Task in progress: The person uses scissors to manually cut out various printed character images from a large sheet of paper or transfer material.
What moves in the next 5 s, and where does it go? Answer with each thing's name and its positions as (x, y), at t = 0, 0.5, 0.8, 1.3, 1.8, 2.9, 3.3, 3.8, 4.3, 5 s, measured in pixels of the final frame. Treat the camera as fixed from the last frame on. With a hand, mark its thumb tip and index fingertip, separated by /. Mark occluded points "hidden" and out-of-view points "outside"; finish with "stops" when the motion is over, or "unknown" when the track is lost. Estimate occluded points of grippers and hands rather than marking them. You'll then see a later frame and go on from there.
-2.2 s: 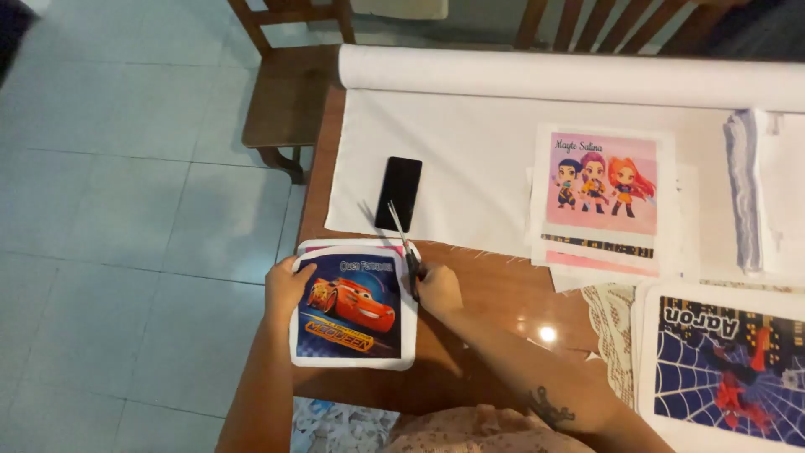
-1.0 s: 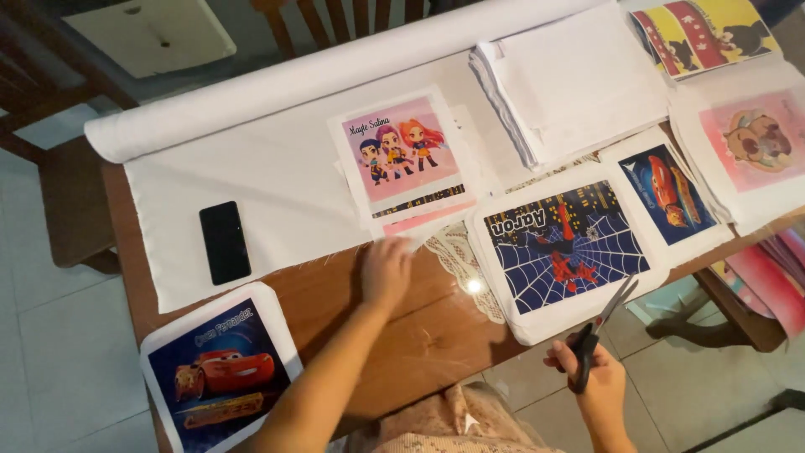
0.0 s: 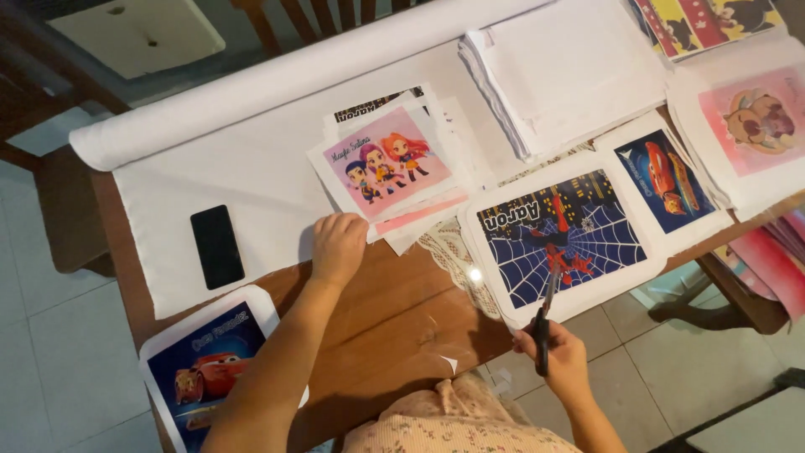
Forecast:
scissors with black and red handles: (545, 317) (447, 365) (526, 336) (519, 341) (511, 346) (428, 324) (427, 322) (429, 330) (434, 321) (424, 321)
large pink print of three cartoon girls: (386, 164) (378, 222) (380, 261) (382, 276) (382, 276) (381, 290) stops
square Spider-Man Aaron print: (421, 126) (421, 126) (421, 126) (421, 126) (421, 126) (421, 126) (421, 126) (421, 126) (399, 111) (357, 96)
small Spider-Man Aaron print: (377, 103) (377, 103) (377, 103) (377, 103) (377, 103) (377, 103) (377, 103) (377, 103) (373, 106) (334, 53)
left hand: (358, 227)/(361, 233) (371, 303)/(372, 306) (380, 348)/(381, 346) (244, 250)/(202, 245) (235, 237)/(193, 232) (357, 328)/(376, 292) (357, 300)/(360, 276) (332, 173)/(324, 165) (338, 122)/(331, 124) (287, 65)/(286, 64)
right hand: (515, 336)/(519, 336) (448, 401)/(451, 390) (513, 359)/(512, 357) (499, 360)/(503, 361) (490, 361)/(495, 365) (459, 330)/(453, 313) (454, 322)/(449, 311) (451, 337)/(447, 318) (453, 330)/(458, 322) (462, 318)/(462, 309)

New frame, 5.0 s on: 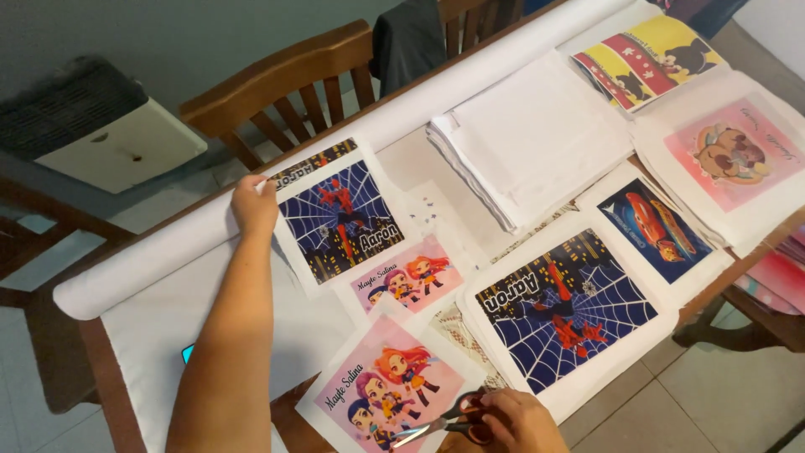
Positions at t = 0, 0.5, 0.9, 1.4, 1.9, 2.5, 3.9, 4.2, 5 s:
square Spider-Man Aaron print: (340, 220) (281, 259) stops
small Spider-Man Aaron print: (312, 164) (228, 231) stops
small pink print of three cartoon girls: (405, 279) (405, 279) (400, 283) (398, 281) (389, 282) (385, 250) stops
left hand: (269, 182)/(267, 180) (207, 274)/(187, 266) (352, 295)/(340, 273) (355, 287)/(357, 278) (337, 282)/(338, 273) (396, 282)/(392, 255) (435, 281)/(432, 278) (432, 263)/(427, 262) (432, 290)/(417, 258)
right hand: (484, 413)/(482, 401) (448, 276)/(458, 260) (442, 265)/(457, 255) (435, 265)/(433, 236) (437, 263)/(438, 258) (551, 222)/(556, 221) (457, 274)/(455, 272) (434, 251)/(446, 247) (431, 251)/(439, 247)

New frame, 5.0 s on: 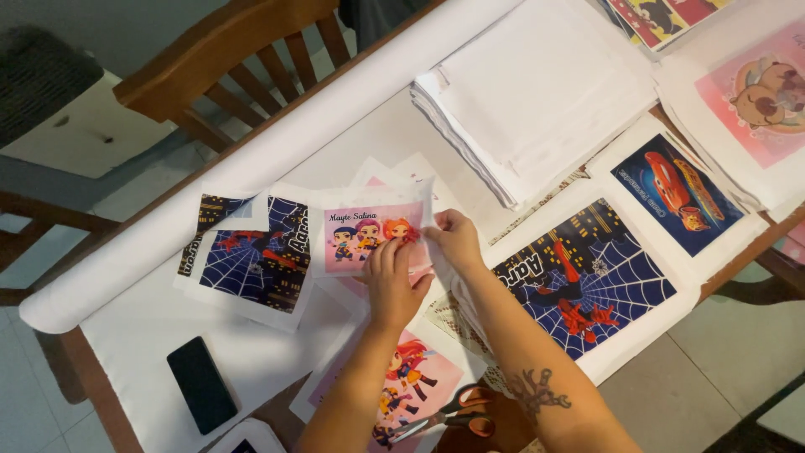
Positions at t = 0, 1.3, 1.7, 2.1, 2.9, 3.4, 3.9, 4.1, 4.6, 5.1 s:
scissors with black and red handles: (440, 418) (440, 418) (440, 418) (440, 418) (447, 415) (449, 400) (459, 418) (467, 432) outside outside
square Spider-Man Aaron print: (258, 255) (258, 255) (258, 255) (268, 250) (245, 245) (253, 295) stops
small Spider-Man Aaron print: (205, 226) (205, 226) (205, 226) (205, 226) (179, 212) (213, 328) (338, 396) stops
small pink capybara print: hidden hidden hidden hidden (254, 194) (330, 274) (390, 336) stops
small pink print of three cartoon girls: (374, 237) (662, 167) (674, 185) stops
left hand: (429, 276)/(410, 245) (382, 307)/(368, 283) (388, 306)/(376, 283) (298, 255)/(279, 242) (141, 191)/(137, 194) (177, 287)/(159, 315) (287, 384)/(289, 387) (299, 401)/(300, 397) (384, 444)/(391, 431) (402, 425)/(407, 415)
right hand: (426, 231)/(435, 226) (716, 208)/(721, 217) (738, 227)/(759, 230) (621, 298)/(627, 290) (482, 407)/(478, 394) (483, 409)/(478, 386) (497, 428)/(501, 414) (513, 450)/(503, 449) outside outside

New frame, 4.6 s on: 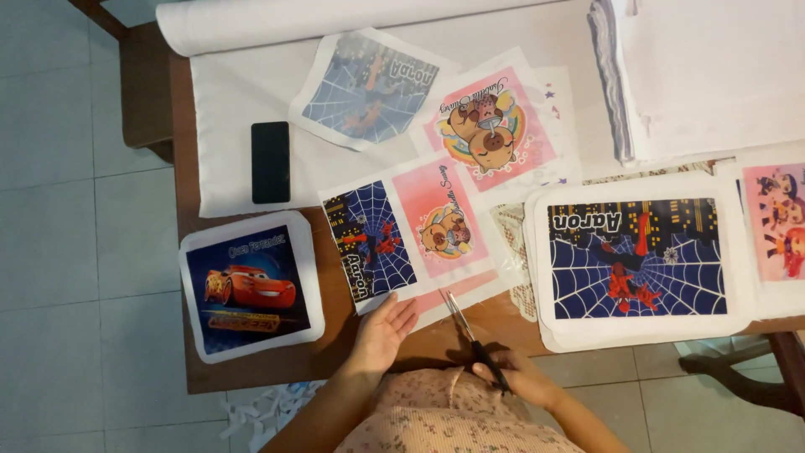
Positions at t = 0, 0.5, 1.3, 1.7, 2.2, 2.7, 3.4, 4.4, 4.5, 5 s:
scissors with black and red handles: (472, 340) (452, 331) (438, 322) (439, 322) (440, 318) (438, 315) (434, 310) (426, 297) (425, 294) (424, 288)
left hand: (394, 295)/(401, 293) (415, 291)/(420, 289) (418, 290)/(420, 289) (419, 290)/(421, 288) (427, 288)/(424, 292) (429, 289)/(425, 293) (426, 292)/(424, 297) stops
right hand: (473, 368)/(479, 378) (447, 356)/(469, 373) (429, 344)/(447, 372) (430, 346)/(453, 370) (430, 343)/(447, 362) (433, 339)/(446, 356) (429, 336)/(441, 350) (420, 320)/(424, 327) (422, 318)/(424, 325) (410, 304)/(421, 315)

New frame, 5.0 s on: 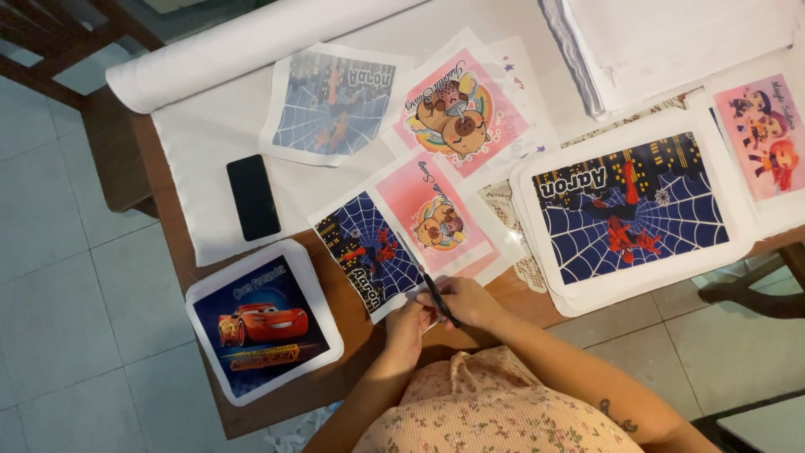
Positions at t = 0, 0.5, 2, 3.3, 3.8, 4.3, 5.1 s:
scissors with black and red handles: (429, 282) (423, 276) (401, 248) (384, 225) (381, 218) (375, 214) (495, 165)
small pink capybara print: (430, 211) (428, 210) (408, 210) (393, 204) stops
left hand: (430, 290)/(431, 294) (429, 294)/(431, 299) (428, 291)/(433, 290) (428, 294)/(436, 292) (429, 295)/(437, 293) (430, 295)/(437, 293) (402, 266)/(399, 260)
right hand: (418, 301)/(431, 309) (420, 295)/(427, 308) (388, 259)/(421, 277) (373, 239)/(395, 253) (370, 232)/(392, 244) (365, 229)/(387, 239) (506, 199)/(525, 187)

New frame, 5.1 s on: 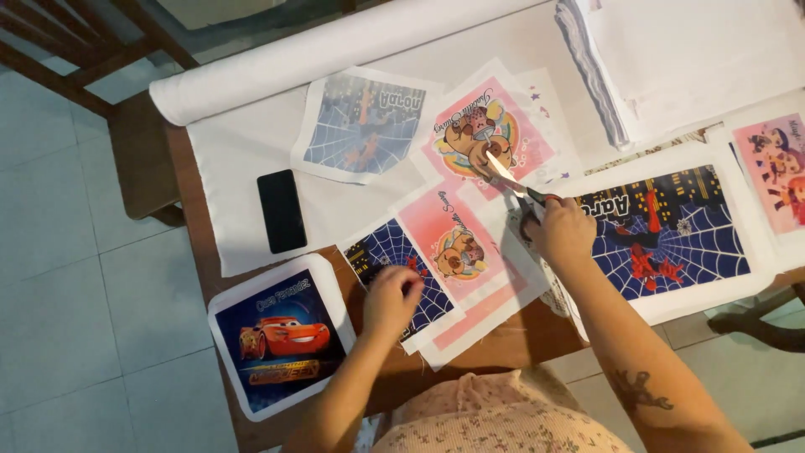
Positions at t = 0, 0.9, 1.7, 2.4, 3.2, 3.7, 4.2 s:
small Spider-Man Aaron print: (396, 277) (436, 306) (431, 284) (446, 264) hidden hidden hidden
small pink capybara print: (450, 245) (466, 246) (535, 351) (433, 334) (428, 290) (433, 288) (437, 287)
left hand: (424, 288)/(421, 281) (441, 318)/(433, 308) (497, 364)/(490, 290) (397, 314)/(388, 310) (389, 309)/(373, 297) (413, 317)/(405, 299) (411, 318)/(405, 301)
right hand: (528, 224)/(547, 214) (495, 272)/(503, 267) (518, 346)/(520, 337) (486, 312)/(488, 294) (485, 262)/(494, 246) (477, 266)/(487, 261) (487, 279)/(496, 280)

